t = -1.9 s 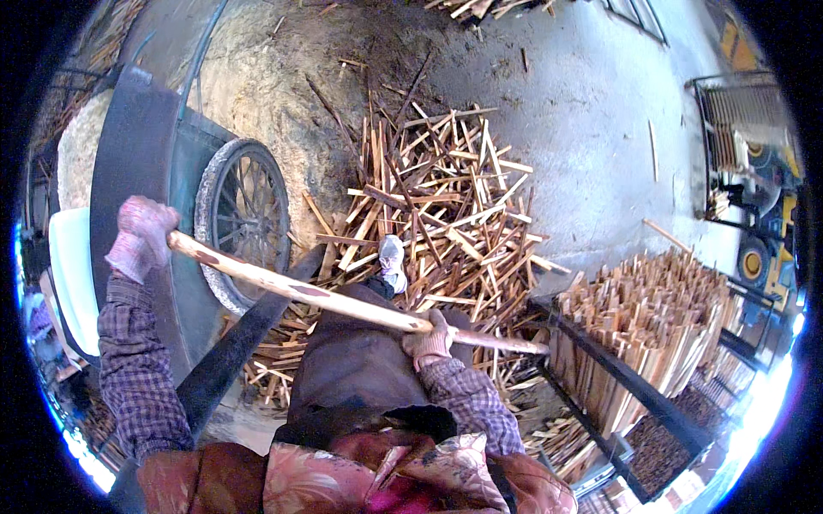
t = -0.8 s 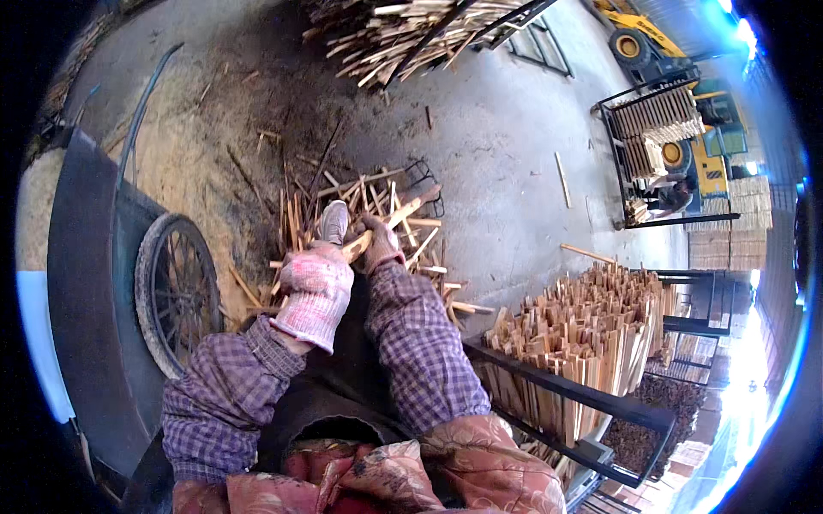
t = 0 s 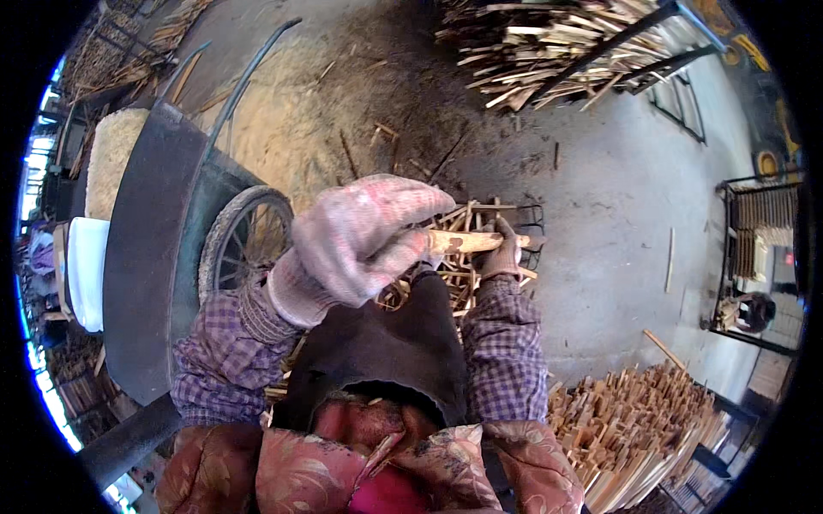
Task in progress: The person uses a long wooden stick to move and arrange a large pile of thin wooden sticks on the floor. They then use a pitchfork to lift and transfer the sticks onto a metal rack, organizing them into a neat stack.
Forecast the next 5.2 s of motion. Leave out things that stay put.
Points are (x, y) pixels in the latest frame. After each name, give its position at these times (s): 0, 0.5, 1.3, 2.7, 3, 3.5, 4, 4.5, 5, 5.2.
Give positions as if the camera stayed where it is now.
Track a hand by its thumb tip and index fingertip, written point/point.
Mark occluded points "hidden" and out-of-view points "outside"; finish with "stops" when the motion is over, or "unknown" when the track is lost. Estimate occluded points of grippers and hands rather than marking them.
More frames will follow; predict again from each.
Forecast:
pitchfork with long wooden handle: (482, 242) (471, 161) (388, 73) (407, 39) (371, 1) outside outside outside outside outside
left hand: (418, 243)/(436, 216) (294, 101)/(345, 99) outside/(334, 7) (342, 9)/(346, 13) outside outside outside outside outside outside
right hand: (502, 227)/(489, 225) (471, 203)/(466, 206) (477, 158)/(464, 159) (453, 95)/(446, 93) (412, 39)/(403, 38) outside outside outside outside outside

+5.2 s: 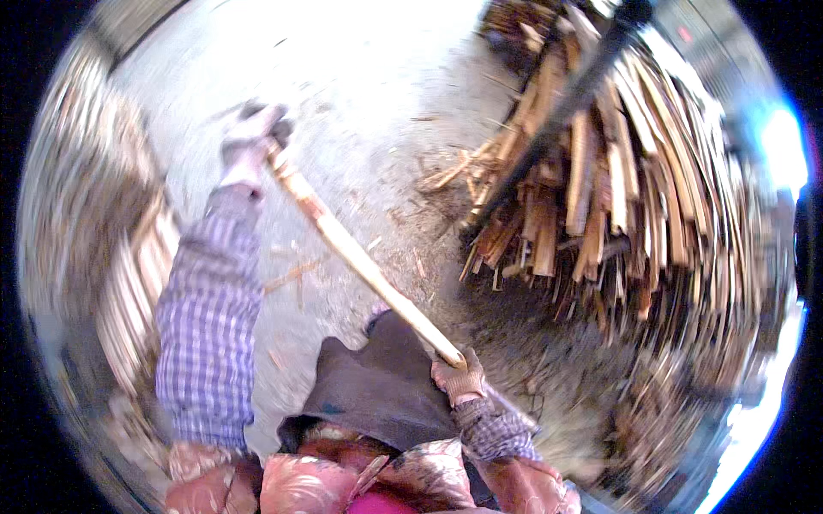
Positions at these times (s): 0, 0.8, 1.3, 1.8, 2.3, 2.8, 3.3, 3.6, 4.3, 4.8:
pitchfork with long wooden handle: (401, 306) (320, 260) (251, 457) (147, 362) (180, 357) stops
wheeled metal rack loaded with long bark-edged wood strips: (611, 193) (611, 193) (611, 193) (611, 193) (611, 193) (611, 193) (556, 75) (556, 34) (540, 59) (532, 71)
left hand: (261, 107)/(266, 111) outside unknown
right hand: (462, 344)/(449, 338) (341, 293)/(337, 289) (259, 453)/(263, 453) (112, 369)/(122, 379) (201, 360)/(205, 349) (359, 329)/(358, 331) (573, 124)/(596, 134) (578, 117)/(591, 141) (587, 150)/(595, 185) (595, 180)/(600, 210)

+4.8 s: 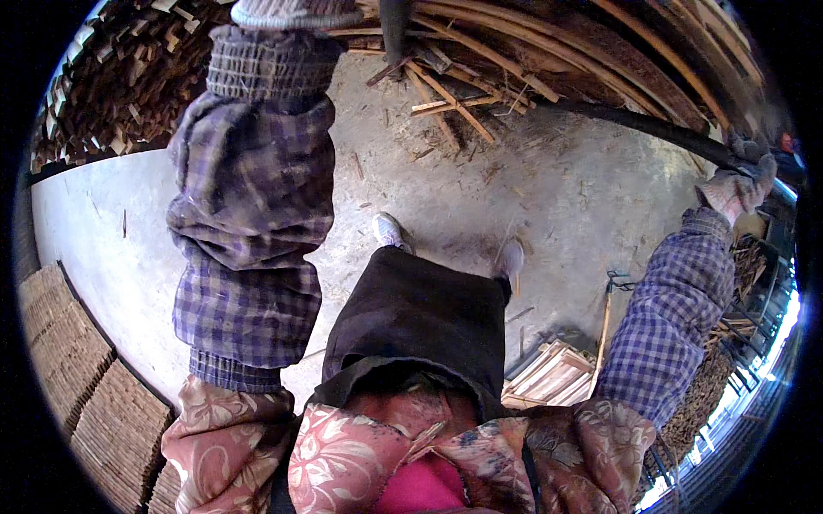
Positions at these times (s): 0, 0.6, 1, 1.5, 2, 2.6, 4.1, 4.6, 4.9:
wheeled metal rack loaded with long bark-edged wood strips: (566, 51) outside outside (529, 26) (559, 12) outside (506, 50) (519, 96) (580, 105)
right hand: (764, 158)/(757, 138) (763, 145)/(756, 125) (763, 159)/(754, 139) (778, 139)/(766, 120) (725, 230)/(726, 202) (753, 233)/(743, 203) (742, 199)/(738, 175) (729, 174)/(722, 156) (695, 236)/(699, 218)

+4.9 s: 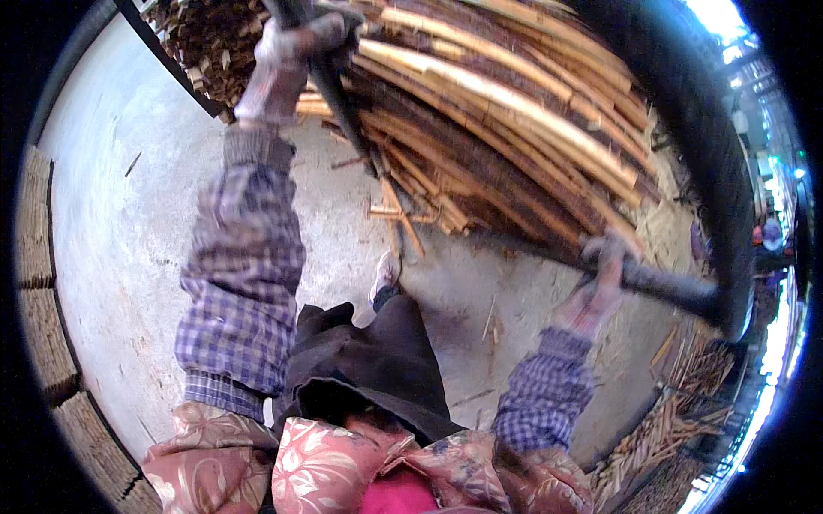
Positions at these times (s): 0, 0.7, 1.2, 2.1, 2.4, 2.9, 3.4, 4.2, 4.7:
wheeled metal rack loaded with long bark-edged wood strips: (495, 122) (406, 110) (434, 1) (505, 212) (451, 123) (363, 185) (420, 123) (347, 225) (407, 32)
left hand: (333, 23)/(343, 16) (317, 24)/(320, 23) (284, 102)/(296, 72) (228, 28)/(251, 10) (274, 57)/(287, 40) (201, 69)/(228, 40) (198, 20)/(229, 7) (210, 114)/(222, 84) (208, 35)/outside
right hand: (612, 245)/(616, 234) (630, 279)/(635, 253) (610, 338)/(619, 317) (563, 295)/(582, 273) (597, 292)/(615, 282) (684, 289)/(676, 265) (645, 338)/(638, 327) (678, 331)/(664, 295) (636, 412)/(653, 367)

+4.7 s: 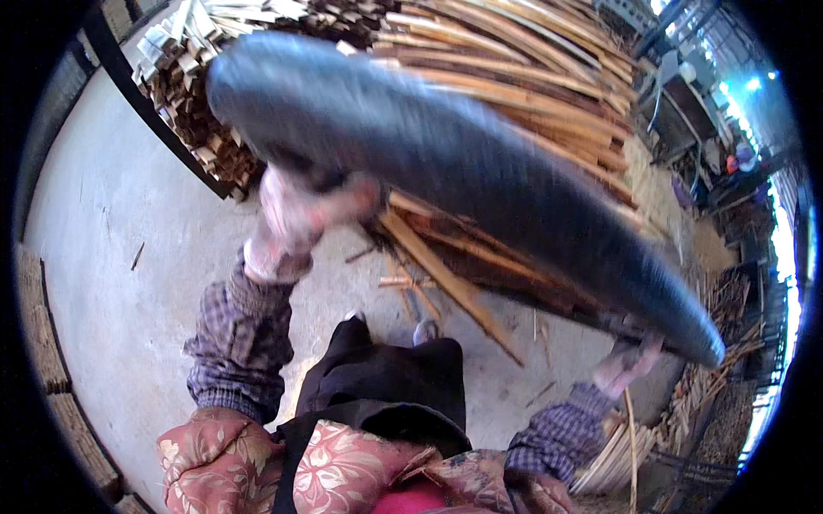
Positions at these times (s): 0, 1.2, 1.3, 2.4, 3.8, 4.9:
wheeled metal rack loaded with long bark-edged wood strips: (495, 161) (559, 259) (563, 253) (456, 190) (337, 273) (341, 243)
left hand: (371, 183)/(367, 142) (297, 137)/(319, 112) (324, 143)/(342, 116) (513, 193)/(511, 191) (230, 229)/(242, 213) (212, 233)/(217, 224)
right hand: (665, 335)/(665, 307) (631, 299)/(646, 265) (638, 294)/(652, 266) (703, 267)/(695, 252) (571, 372)/(576, 355) (496, 383)/(509, 369)

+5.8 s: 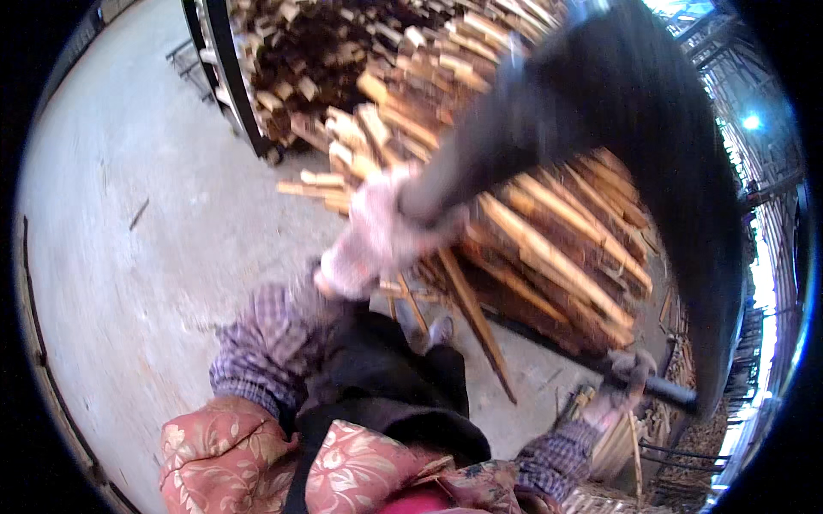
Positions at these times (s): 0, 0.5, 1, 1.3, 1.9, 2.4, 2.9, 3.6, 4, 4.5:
wheeled metal rack loaded with long bark-edged wood strips: (527, 212) (509, 263) (513, 334) (487, 268) (390, 405) (332, 481) outside (301, 435) (303, 476) (277, 505)
left hand: (464, 227)/(452, 189) (441, 247)/(427, 215) (341, 257)/(340, 245) (319, 320)/(312, 283) (304, 429)/(307, 404) (202, 415)/(206, 396) (219, 485)/(221, 475) (239, 505)/(240, 485) (222, 499)/(212, 478) outside/(210, 504)
right hand: (646, 366)/(642, 355) (640, 403)/(639, 384) (599, 437)/(604, 424) (553, 448)/(557, 436) (593, 451)/(597, 434) outside outside outside outside outside

